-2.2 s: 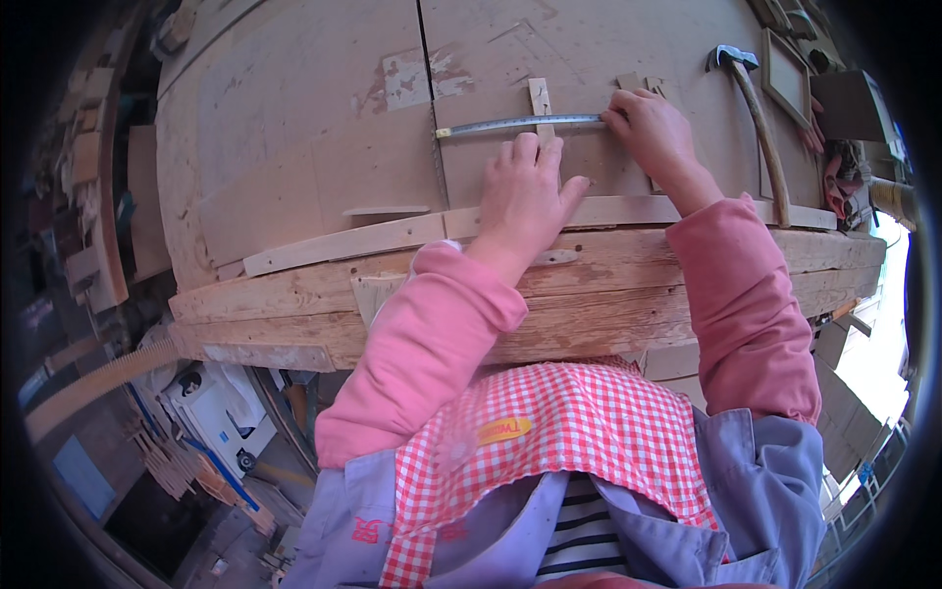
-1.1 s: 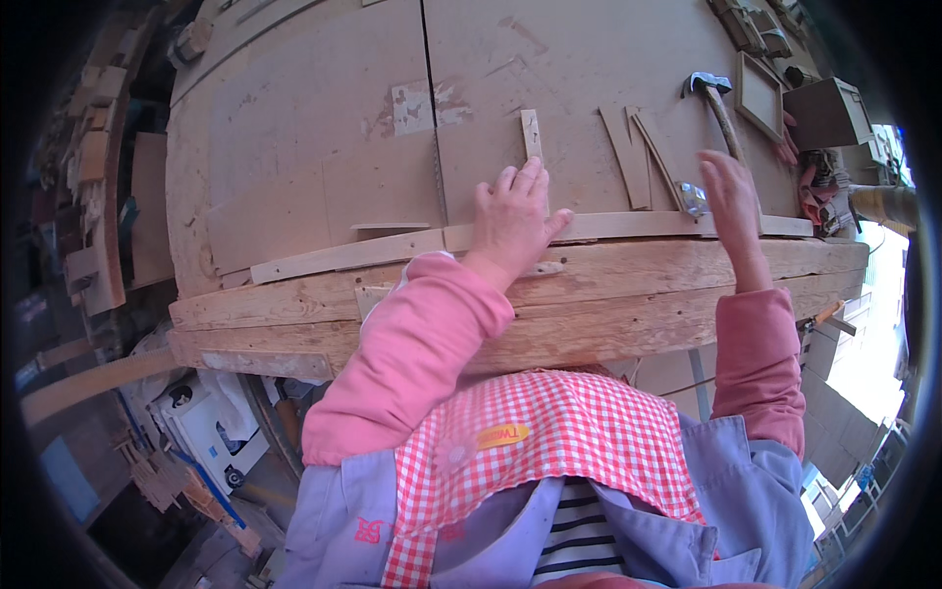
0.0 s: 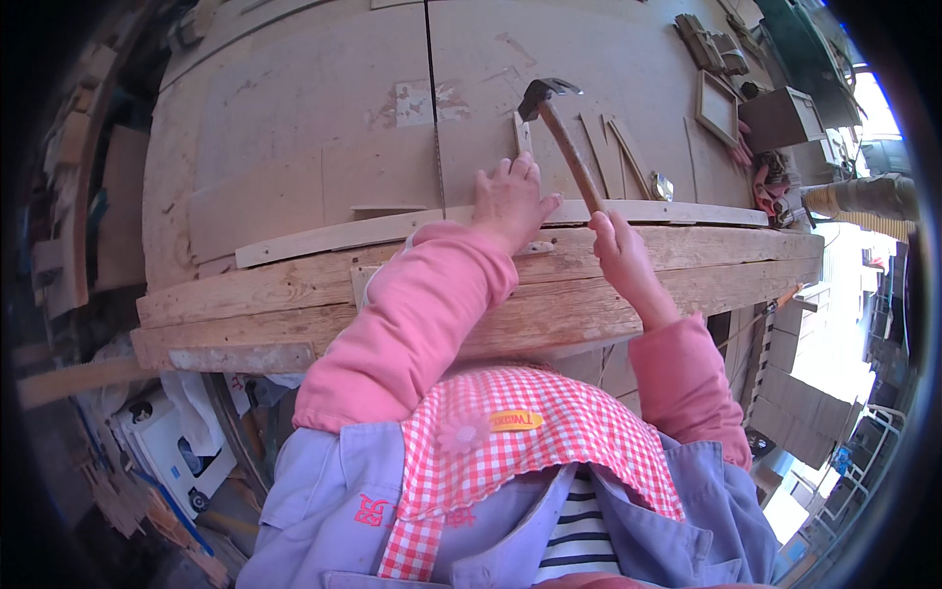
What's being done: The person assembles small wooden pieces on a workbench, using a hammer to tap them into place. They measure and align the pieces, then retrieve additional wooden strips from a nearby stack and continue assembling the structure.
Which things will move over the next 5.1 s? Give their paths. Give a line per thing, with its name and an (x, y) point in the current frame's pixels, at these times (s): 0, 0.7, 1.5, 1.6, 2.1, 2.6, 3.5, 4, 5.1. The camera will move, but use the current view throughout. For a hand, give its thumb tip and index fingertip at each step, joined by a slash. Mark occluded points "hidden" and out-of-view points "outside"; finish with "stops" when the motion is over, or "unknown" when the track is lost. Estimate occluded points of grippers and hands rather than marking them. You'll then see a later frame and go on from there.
claw hammer with wooden handle: (570, 152) (565, 158) (566, 152) (589, 117) (637, 112) (573, 155) (697, 159) stops
left hand: (553, 199)/(533, 168) (554, 199)/(533, 167) (553, 194)/(533, 162) (552, 197)/(533, 165) (553, 197)/(533, 166) (546, 195)/(531, 170) (371, 215)/(370, 200) (406, 208)/(404, 207) (379, 214)/(381, 201)
right hand: (598, 217)/(597, 231) (600, 217)/(602, 228) (595, 208)/(596, 223) (616, 208)/(606, 224) (621, 207)/(616, 218) (607, 213)/(610, 228) (554, 184)/(555, 165) (513, 177)/(512, 162) (503, 224)/(508, 211)

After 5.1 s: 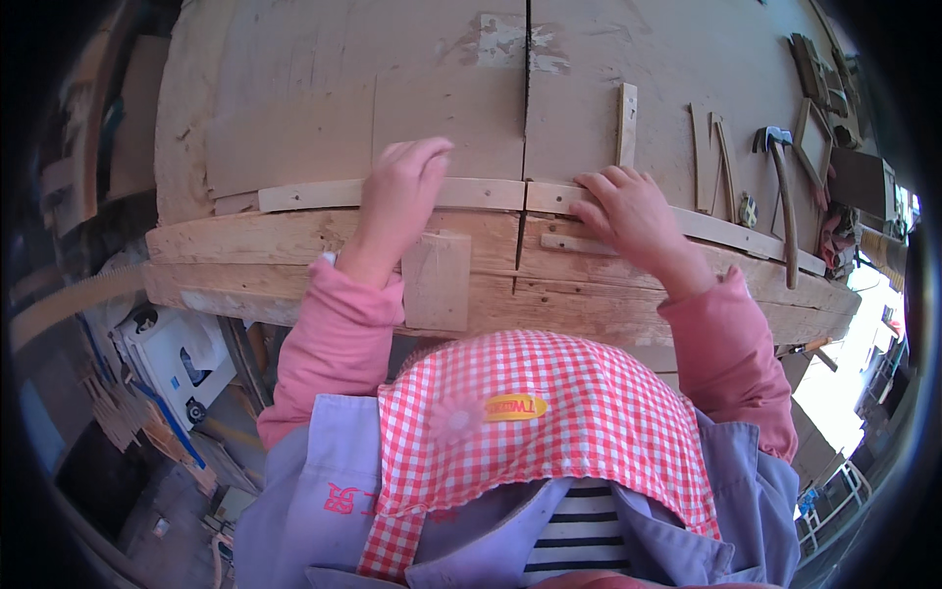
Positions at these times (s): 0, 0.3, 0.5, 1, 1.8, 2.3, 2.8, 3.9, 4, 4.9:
short thin wooden strip: hidden hidden hidden hidden hidden hidden hidden (543, 161) (539, 162) (639, 447)
left hand: (439, 163)/(443, 145) (406, 220)/(402, 193) (410, 222)/(404, 191) (407, 223)/(403, 189) (418, 215)/(415, 187) (532, 188)/(523, 179) (439, 198)/(441, 173) (441, 196)/(442, 173) (437, 196)/(440, 171) outside
right hand: (582, 204)/(588, 187) (576, 212)/(589, 182) (583, 192)/(593, 185) (589, 183)/(593, 181) (582, 170)/(581, 165) (584, 172)/(577, 164) (575, 178)/(576, 168) (579, 170)/(570, 160) (568, 170)/(560, 159) (624, 447)/(616, 433)

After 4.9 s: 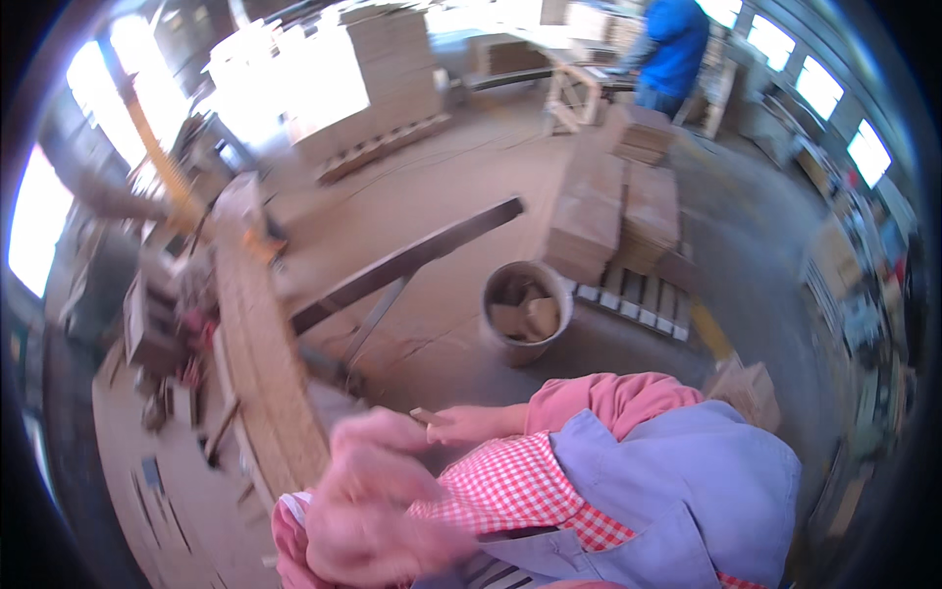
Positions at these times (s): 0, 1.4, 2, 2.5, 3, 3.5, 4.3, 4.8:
short thin wooden strip: (422, 417) (313, 399) (237, 368) (132, 331) (125, 331) (129, 327) (122, 359) (122, 359)
left hand: (424, 544)/(440, 538) (181, 506)/(196, 491) (103, 370)/(132, 336) (281, 494)/(286, 496) (277, 489)/(283, 493) (276, 489)/(281, 492) (266, 519)/(273, 517) (253, 501)/(262, 493)
right hand: (430, 437)/(432, 443) (350, 403)/(358, 408) (272, 362)/(282, 376) (153, 317)/(148, 323) (138, 318)/(136, 318) (134, 310)/(138, 308) (261, 485)/(250, 479) (241, 501)/(247, 505)

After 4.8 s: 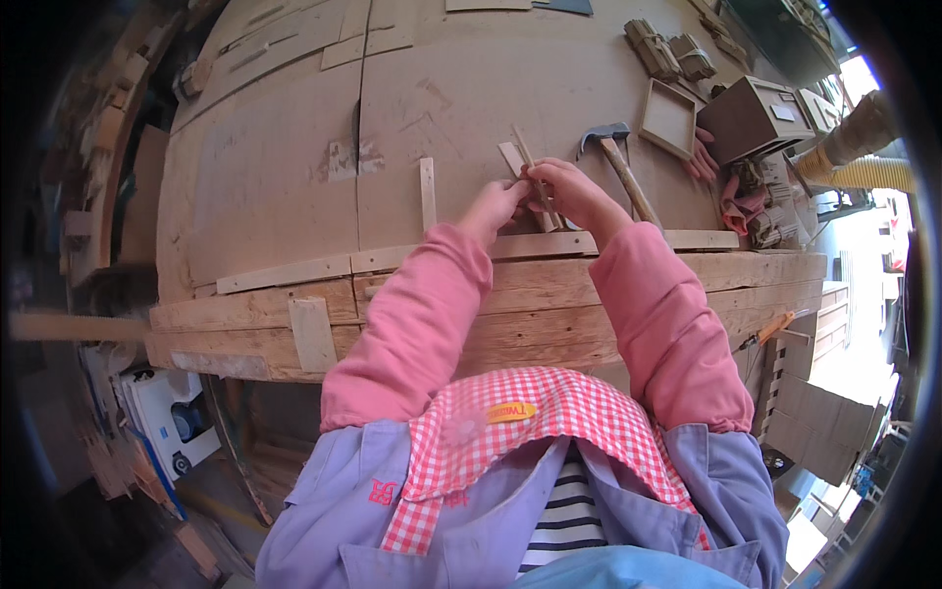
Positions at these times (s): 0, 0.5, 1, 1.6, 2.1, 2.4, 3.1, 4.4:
flat wooden slat: (525, 183) (527, 169) (552, 131) hidden hidden hidden hidden hidden
narrow wooden slat: (533, 168) (531, 168) (546, 129) hidden hidden hidden hidden hidden
thin board with handwritten notes: hidden hidden hidden hidden hidden hidden (312, 493) (331, 503)
left hand: (526, 181)/(531, 192) (476, 210)/(485, 210) (432, 397)/(440, 392) (351, 493)/(355, 487) (345, 512)/(348, 504) (333, 520)/(334, 514) (351, 505)/(353, 498) (350, 495)/(349, 490)
right hand: (533, 173)/(523, 172) (525, 200)/(546, 170) (571, 146)/(573, 129) (377, 286)/(367, 272) (339, 407)/(334, 400) (318, 422)/(318, 416) (297, 483)/(297, 472) (313, 474)/(316, 472)

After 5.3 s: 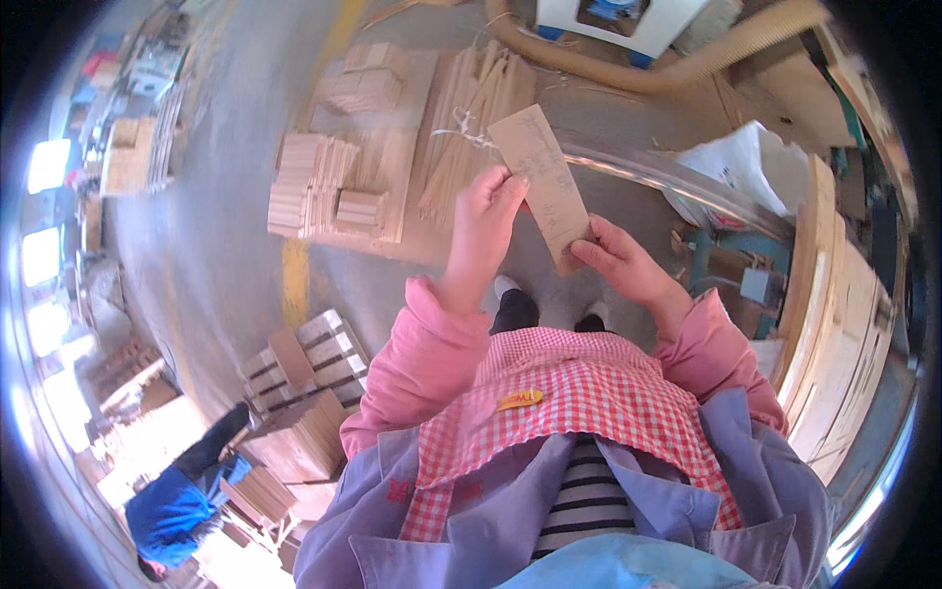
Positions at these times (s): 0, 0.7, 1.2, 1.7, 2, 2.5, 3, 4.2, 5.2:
thin board with handwritten notes: (543, 187) (823, 446) (795, 506) (789, 502) (782, 504) (775, 507) (774, 504) (772, 499) (757, 514)
left hand: (521, 178)/(531, 183) (823, 426)/(821, 421) (812, 475)/(806, 474) (803, 466)/(797, 465) (796, 464)/(790, 463) (789, 469)/(782, 469) (789, 466)/(783, 465) (790, 455)/(783, 454) (779, 471)/(772, 470)
right hand: (577, 243)/(567, 239) (791, 462)/(791, 456) (758, 514)/(763, 506) (751, 513)/(752, 507) (745, 515)/(745, 510) (734, 519)/(736, 511) (732, 516)/(733, 509) (730, 513)/(731, 507) (716, 525)/(720, 518)

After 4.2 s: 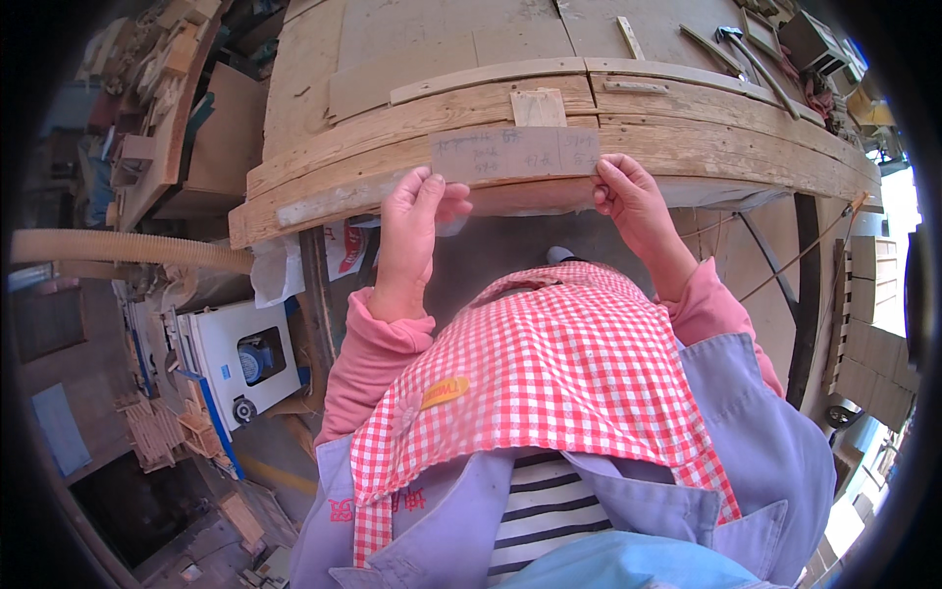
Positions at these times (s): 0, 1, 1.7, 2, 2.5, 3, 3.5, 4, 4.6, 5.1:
thin board with handwritten notes: (515, 153) (570, 128) (676, 106) (702, 104) (723, 111) (729, 113) (708, 101) (684, 92) (662, 95) (662, 95)
left hand: (435, 176)/(449, 174) (489, 132)/(501, 134) (618, 84)/(626, 92) (656, 79)/(661, 88) (683, 81)/(686, 90) (692, 84)/(696, 93) (665, 76)/(669, 84) (638, 74)/(645, 82) (614, 80)/(619, 88) (614, 83)/(620, 92)
right hand: (607, 162)/(598, 165) (647, 156)/(636, 148) (729, 148)/(721, 146) (746, 149)/(739, 147) (761, 158)/(755, 156) (766, 160)/(760, 158) (751, 144)/(744, 142) (734, 131)/(727, 130) (714, 126)/(709, 125) (714, 126)/(709, 125)

